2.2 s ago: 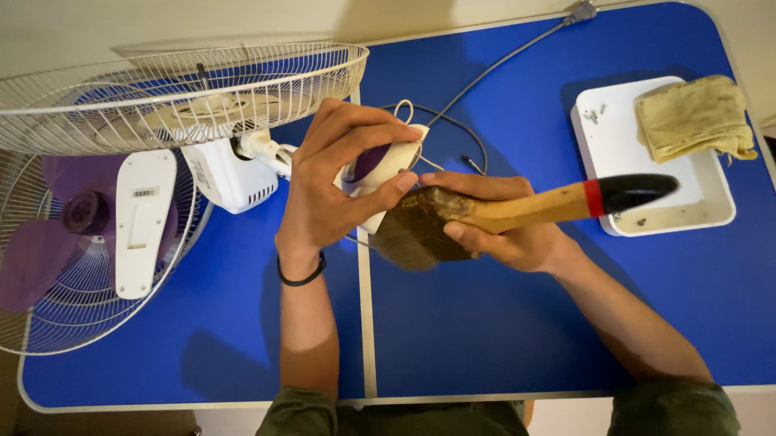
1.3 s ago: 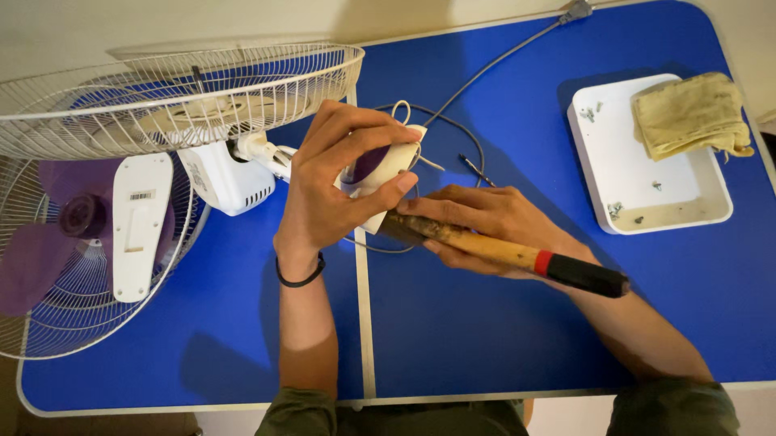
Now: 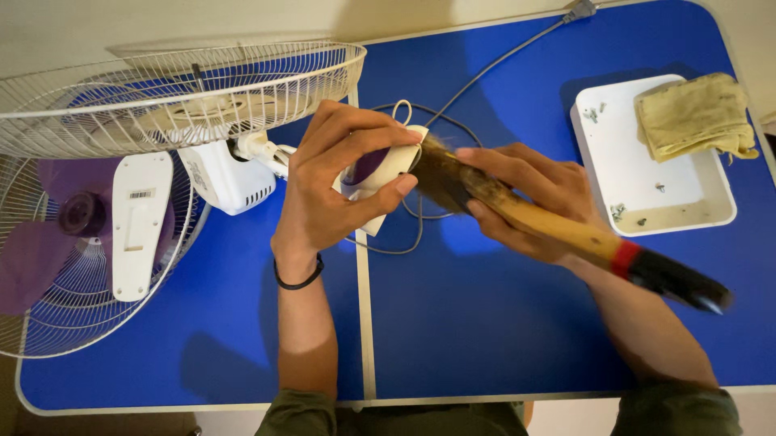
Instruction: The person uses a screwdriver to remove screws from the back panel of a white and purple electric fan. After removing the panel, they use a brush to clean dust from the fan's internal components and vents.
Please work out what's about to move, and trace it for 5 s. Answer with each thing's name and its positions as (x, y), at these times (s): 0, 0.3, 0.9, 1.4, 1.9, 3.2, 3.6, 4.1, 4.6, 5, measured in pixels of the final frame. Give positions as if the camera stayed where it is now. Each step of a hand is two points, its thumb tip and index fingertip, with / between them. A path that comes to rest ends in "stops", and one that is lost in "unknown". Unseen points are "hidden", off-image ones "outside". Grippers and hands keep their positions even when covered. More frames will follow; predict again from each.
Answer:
wooden paintbrush with red and black handle tip: (533, 219) (548, 230) (544, 221) (543, 226) (514, 206) (485, 233) (487, 230) (485, 232) (490, 225) (471, 215)
white and purple fan control panel cover: (383, 166) (381, 165) (382, 168) (381, 168) (382, 168) (386, 172) (391, 176) (405, 178) (360, 164) (331, 157)
left hand: (410, 181)/(405, 137) (411, 186)/(404, 140) (411, 191)/(404, 142) (411, 187)/(406, 145) (409, 183)/(404, 146) (423, 191)/(411, 152) (429, 213)/(423, 159) (427, 206)/(426, 152) (379, 185)/(370, 128) (346, 177)/(337, 111)
right hand: (474, 204)/(470, 151) (479, 219)/(481, 171) (483, 214)/(481, 163) (481, 210)/(475, 161) (465, 200)/(454, 152) (447, 213)/(459, 176) (443, 214)/(451, 174) (442, 213)/(448, 174) (446, 212)/(449, 163) (420, 204)/(421, 149)

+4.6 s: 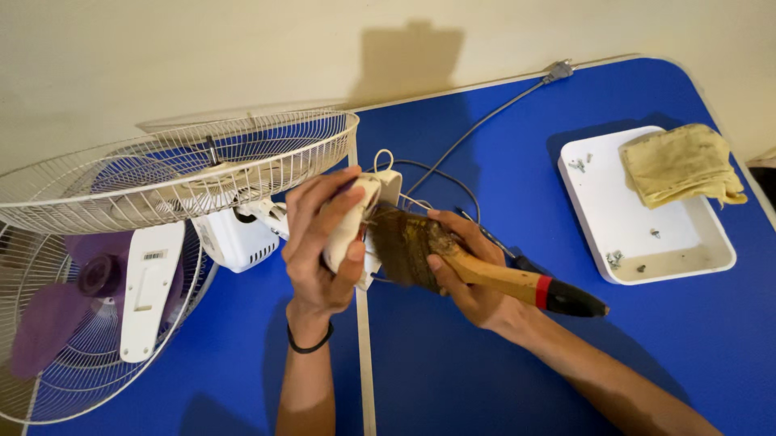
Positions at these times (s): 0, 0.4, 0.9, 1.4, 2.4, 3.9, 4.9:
wooden paintbrush with red and black handle tip: (475, 270) (454, 262) (558, 254) (491, 265) (537, 264) (430, 294) (400, 281)
white and purple fan control panel cover: (349, 222) (323, 217) (313, 211) (317, 213) (318, 216) (309, 214) (310, 211)
left hand: (365, 239)/(357, 190) (334, 234)/(328, 178) (325, 225)/(321, 172) (332, 225)/(327, 171) (335, 229)/(329, 175) (321, 229)/(321, 172) (321, 228)/(319, 175)
right hand: (434, 259)/(435, 215) (407, 253)/(406, 204) (492, 247)/(487, 184) (422, 234)/(422, 178) (467, 243)/(470, 182) (404, 302)/(371, 260) (385, 289)/(365, 242)

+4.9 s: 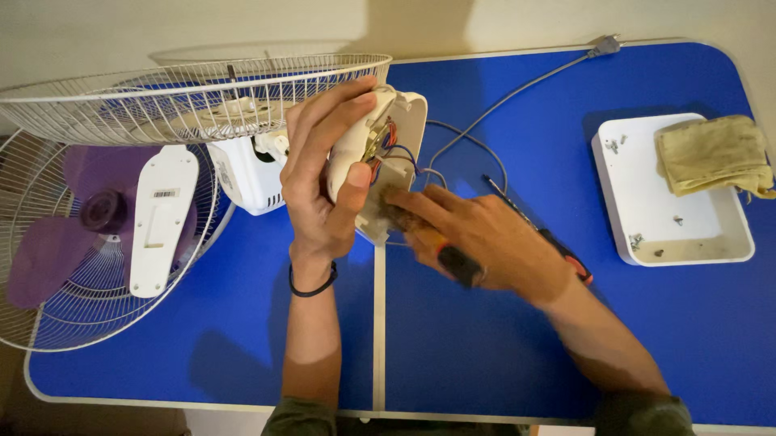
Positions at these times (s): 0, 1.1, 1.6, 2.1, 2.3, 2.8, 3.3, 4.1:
wooden paintbrush with red and black handle tip: (429, 239) (614, 204) (556, 194) (548, 199) (524, 199) (564, 197) (558, 215) (532, 249)
white and purple fan control panel cover: (358, 145) (363, 150) (367, 149) (367, 152) (368, 156) stops
left hand: (371, 164)/(369, 108) (384, 161)/(380, 110) (389, 165)/(384, 110) stops
right hand: (412, 246)/(396, 195) (542, 185)/(550, 118) (489, 178)/(491, 121) (479, 183)/(482, 125) (467, 194)/(466, 134) (489, 171)/(497, 110) (489, 184)/(503, 123) (466, 211)/(489, 159)

